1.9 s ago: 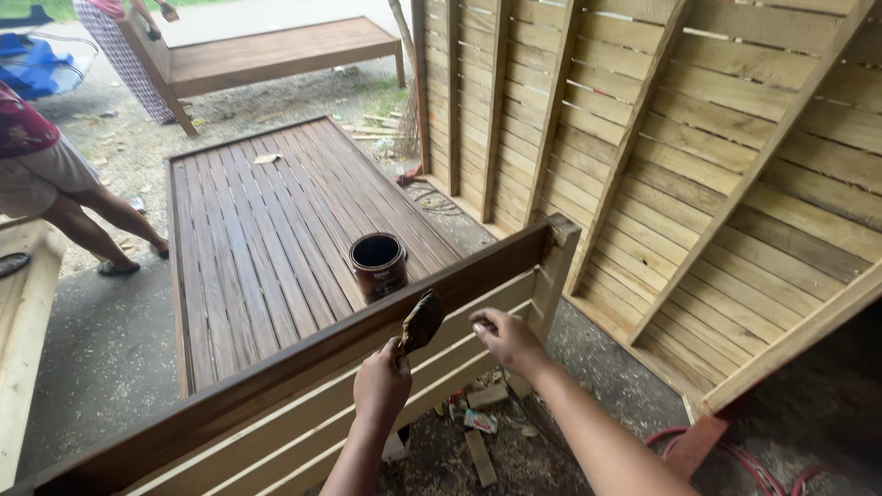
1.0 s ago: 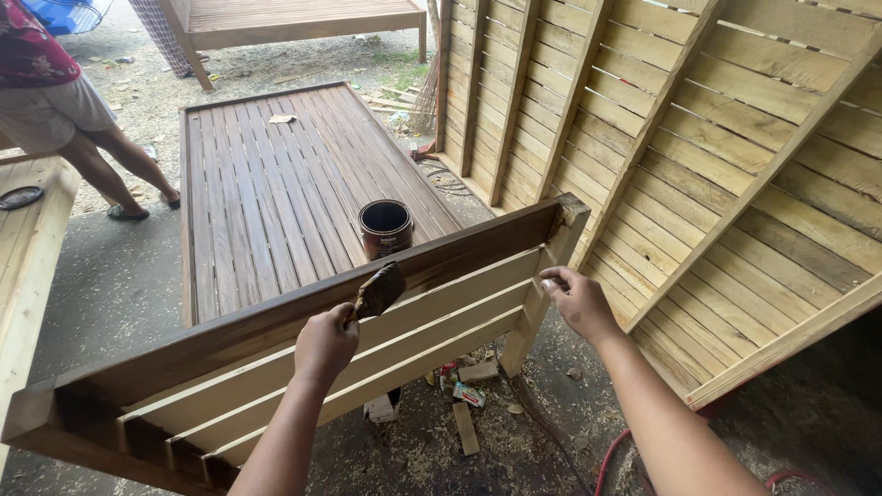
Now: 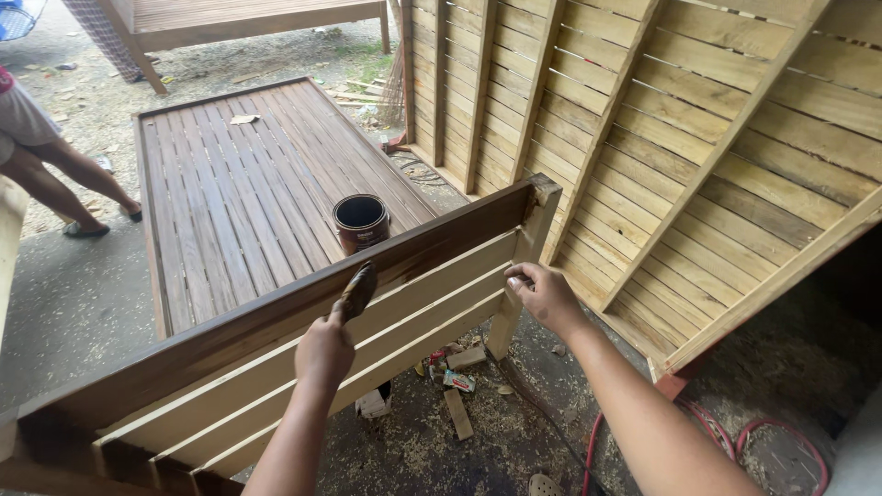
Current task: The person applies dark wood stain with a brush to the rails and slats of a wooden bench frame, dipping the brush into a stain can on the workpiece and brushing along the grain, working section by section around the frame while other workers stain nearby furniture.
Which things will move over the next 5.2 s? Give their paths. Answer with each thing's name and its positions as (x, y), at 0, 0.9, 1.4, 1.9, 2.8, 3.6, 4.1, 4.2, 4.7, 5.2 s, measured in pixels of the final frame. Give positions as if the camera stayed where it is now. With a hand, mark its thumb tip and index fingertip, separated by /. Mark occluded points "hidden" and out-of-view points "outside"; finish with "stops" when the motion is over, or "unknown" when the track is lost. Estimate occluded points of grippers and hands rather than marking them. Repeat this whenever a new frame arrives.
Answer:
stain-covered paintbrush: (349, 303) (441, 253) (402, 265) (230, 355) (138, 413) (372, 296) (189, 382) (131, 412) (122, 470) (115, 410)
left hand: (341, 326)/(338, 300) (433, 281)/(427, 259) (381, 301)/(385, 270) (212, 399)/(209, 366) (119, 437)/(109, 430) (361, 308)/(361, 307) (181, 409)/(171, 400) (125, 442)/(113, 439) (153, 492)/outside (159, 423)/(142, 416)
right hand: (513, 281)/(510, 275) (582, 285)/(580, 281) (519, 265)/(516, 260) (428, 294)/(425, 288) (389, 320)/(389, 315) (422, 313)/(420, 309) (383, 321)/(381, 317) (379, 325)/(377, 322) (348, 353)/(348, 350) (377, 346)/(376, 344)

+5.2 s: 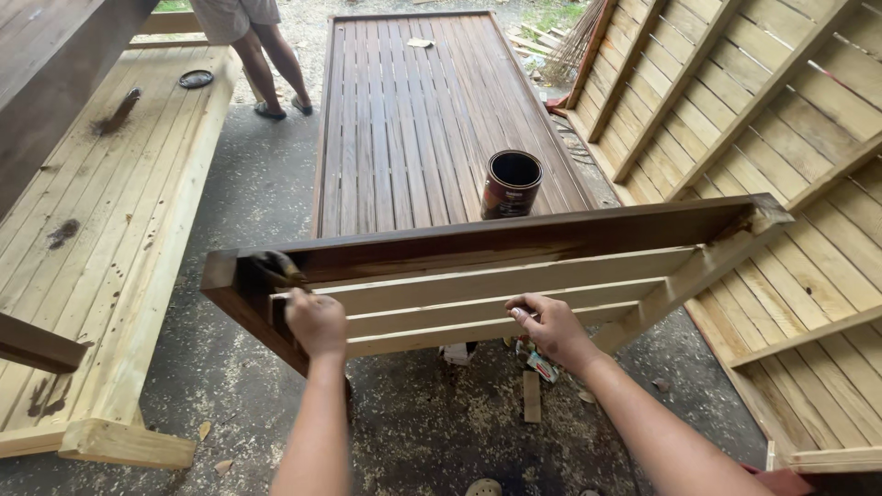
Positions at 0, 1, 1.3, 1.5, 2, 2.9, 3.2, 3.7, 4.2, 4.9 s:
stain-covered paintbrush: (284, 274) (351, 278) (440, 263) (505, 256) (683, 238) (627, 258) (502, 275) (426, 247) (508, 180) (498, 202)
left hand: (311, 299)/(300, 287) (378, 304)/(371, 297) (470, 286)/(456, 275) (537, 277)/(520, 266) (699, 269)/(692, 259) (624, 282)/(619, 273) (503, 300)/(498, 297) (427, 273)/(420, 264) (489, 197)/(489, 195) (491, 202)/(490, 205)
right hand: (515, 311)/(511, 308) (579, 323)/(571, 319) (623, 314)/(613, 310) (666, 302)/(653, 299) (775, 311)/(759, 308) (732, 305)/(718, 303) (680, 304)/(668, 303) (589, 254)/(578, 253) (585, 185)/(580, 183) (577, 196)/(575, 196)

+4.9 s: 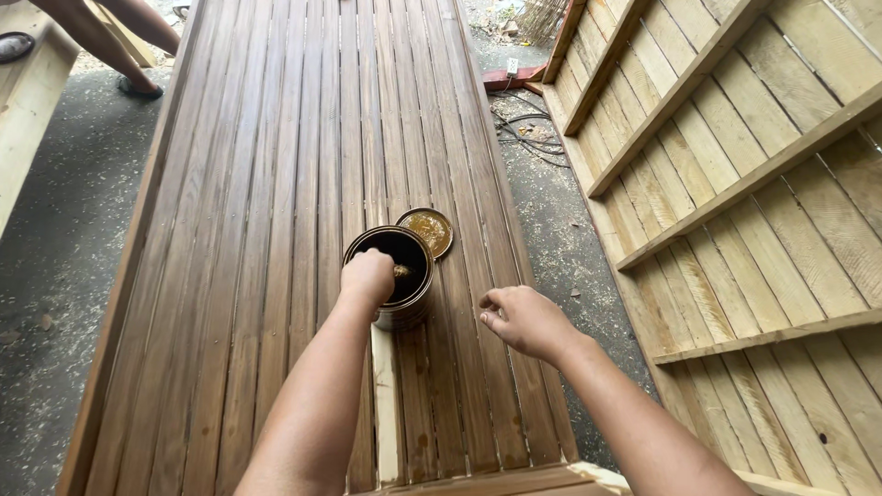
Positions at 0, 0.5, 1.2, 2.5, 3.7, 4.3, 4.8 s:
stain-covered paintbrush: (394, 270) (381, 274) (231, 234) outside outside outside (202, 471)
left hand: (380, 272)/(382, 273) (364, 273)/(365, 277) (163, 294)/(198, 279) outside outside outside (257, 480)/(243, 462)
right hand: (481, 314)/(483, 303) (485, 310)/(488, 299) (461, 313)/(453, 302) outside outside outside (367, 469)/(369, 454)

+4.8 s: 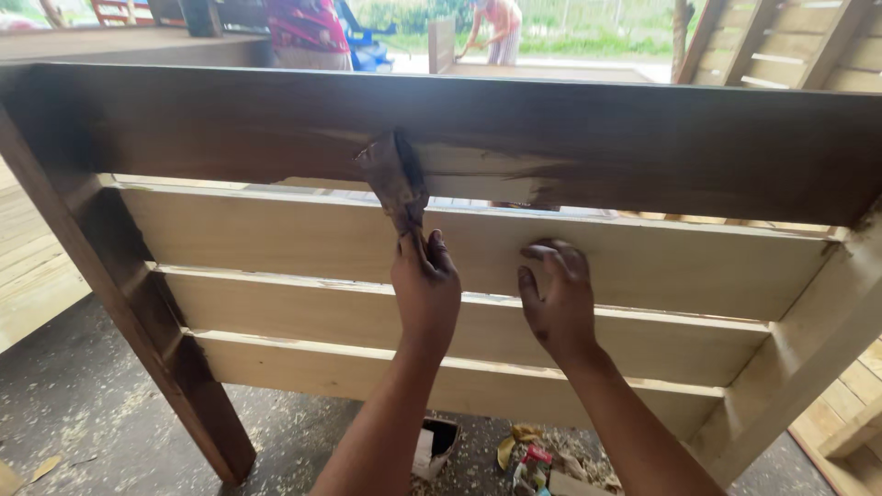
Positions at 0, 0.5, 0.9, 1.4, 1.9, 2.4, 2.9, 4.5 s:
stain-covered paintbrush: (405, 207) (454, 213) (429, 180) (516, 199) (468, 185) (487, 198) (526, 192) (334, 176)
left hand: (436, 237)/(426, 227) (429, 237)/(434, 228) (388, 190)/(383, 174) (500, 188)/(467, 166) (483, 191)/(465, 182) (502, 198)/(486, 180) (538, 209)/(537, 194) (335, 178)/(336, 186)
right hand: (522, 271)/(528, 253) (567, 265)/(592, 221) (554, 273)/(588, 226) (567, 267)/(584, 230) (583, 285)/(584, 225) (583, 287)/(583, 228) (584, 284)/(586, 221) (582, 289)/(592, 227)

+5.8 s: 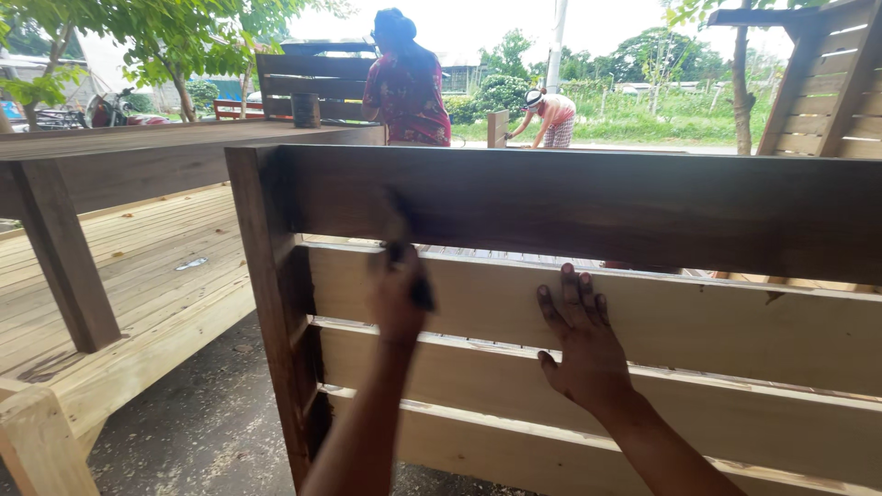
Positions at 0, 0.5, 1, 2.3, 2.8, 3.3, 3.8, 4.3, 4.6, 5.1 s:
stain-covered paintbrush: (402, 252) (318, 242) (404, 254) (827, 296) (765, 285) (406, 268) (667, 274) outside outside (603, 237)
left hand: (417, 261)/(421, 234) (340, 235)/(335, 222) (405, 267)/(407, 259) outside (768, 308)/(778, 298) (410, 270)/(406, 279) (689, 303)/(698, 269) outside outside (614, 239)/(594, 245)
right hand: (540, 354)/(538, 283) (554, 347)/(543, 285) (553, 352)/(538, 288) (759, 397)/(808, 341) (805, 404)/(869, 342) (747, 400)/(793, 344) (751, 392)/(786, 328) (813, 420)/(839, 379) (830, 427)/(869, 364) (712, 357)/(764, 305)

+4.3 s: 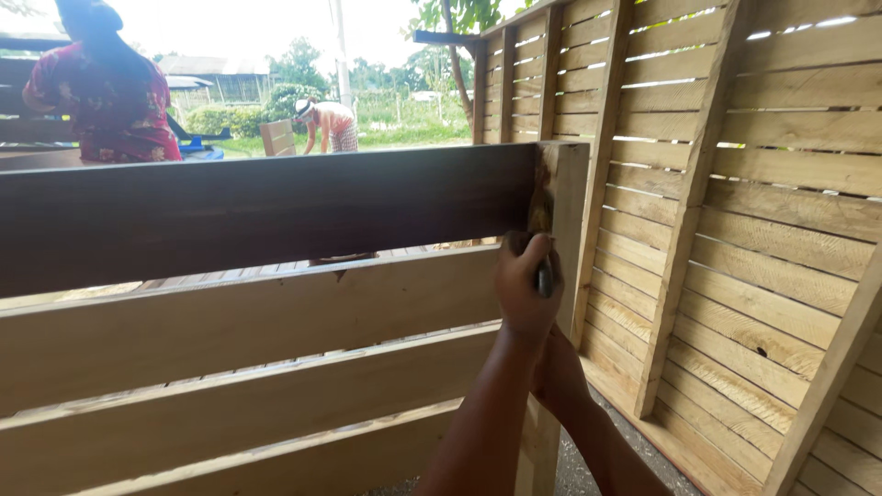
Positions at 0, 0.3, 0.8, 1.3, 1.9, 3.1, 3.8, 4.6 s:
stain-covered paintbrush: (540, 234) (521, 223) (318, 243) outside outside outside (345, 233) (563, 195)
left hand: (554, 250)/(555, 239) (526, 238)/(521, 231) (329, 242)/(312, 252) outside outside outside (374, 244)/(372, 221) (593, 210)/(598, 190)
right hand: (506, 347)/(516, 312) (520, 348)/(530, 296) (444, 322)/(467, 271) (352, 348)/(349, 291) (348, 353)/(351, 290) (348, 349)/(346, 287) (411, 341)/(408, 291) (529, 348)/(547, 296)

